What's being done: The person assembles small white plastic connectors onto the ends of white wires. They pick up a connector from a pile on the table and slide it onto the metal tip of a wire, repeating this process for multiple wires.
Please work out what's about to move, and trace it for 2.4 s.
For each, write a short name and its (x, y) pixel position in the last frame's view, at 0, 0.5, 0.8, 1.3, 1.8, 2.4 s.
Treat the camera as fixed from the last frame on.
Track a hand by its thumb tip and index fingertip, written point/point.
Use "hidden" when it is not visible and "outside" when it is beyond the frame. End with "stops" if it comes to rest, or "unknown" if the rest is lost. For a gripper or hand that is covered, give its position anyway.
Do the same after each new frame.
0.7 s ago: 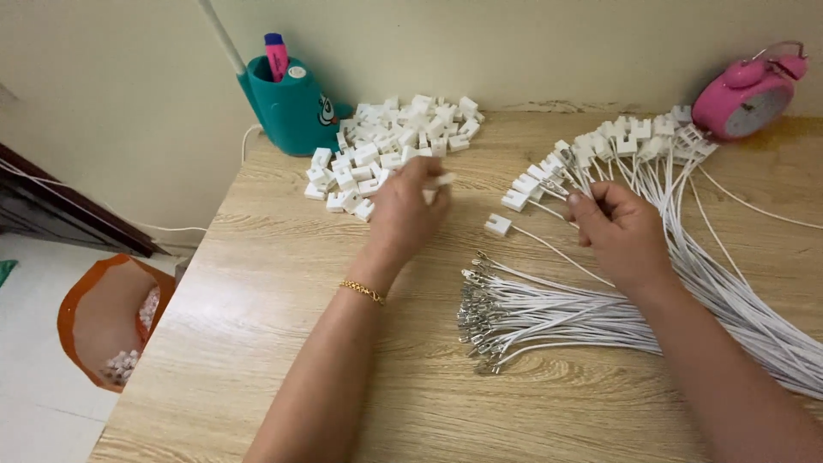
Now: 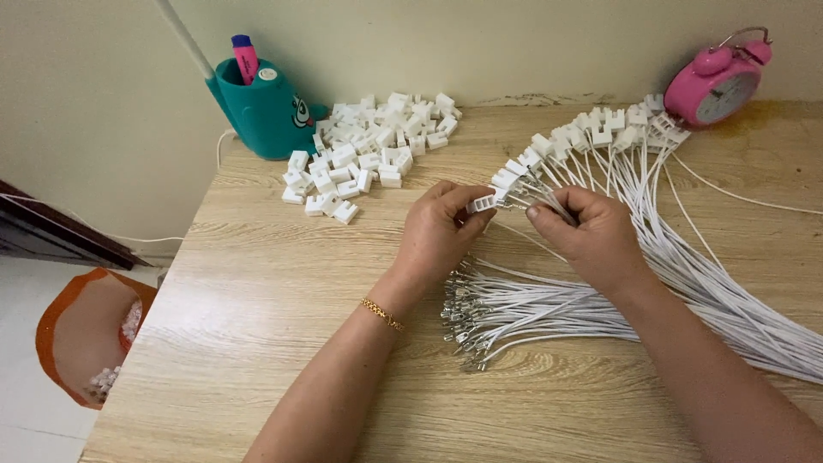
small white plastic connector: (484, 202) (488, 206) (496, 215) (503, 220) (480, 218) hidden
small bunch of white wires with metal tips: (550, 202) (548, 203) (540, 209) (538, 212) (542, 193) (523, 206)
left hand: (488, 212)/(489, 193) (485, 215)/(497, 194) (493, 218)/(509, 203) (502, 222)/(510, 215) (472, 220)/(486, 206) (501, 210)/(504, 199)
right hand: (535, 214)/(539, 218) (530, 221)/(537, 223) (525, 223)/(532, 227) (526, 226)/(523, 231) (532, 206)/(529, 217) (517, 215)/(513, 214)

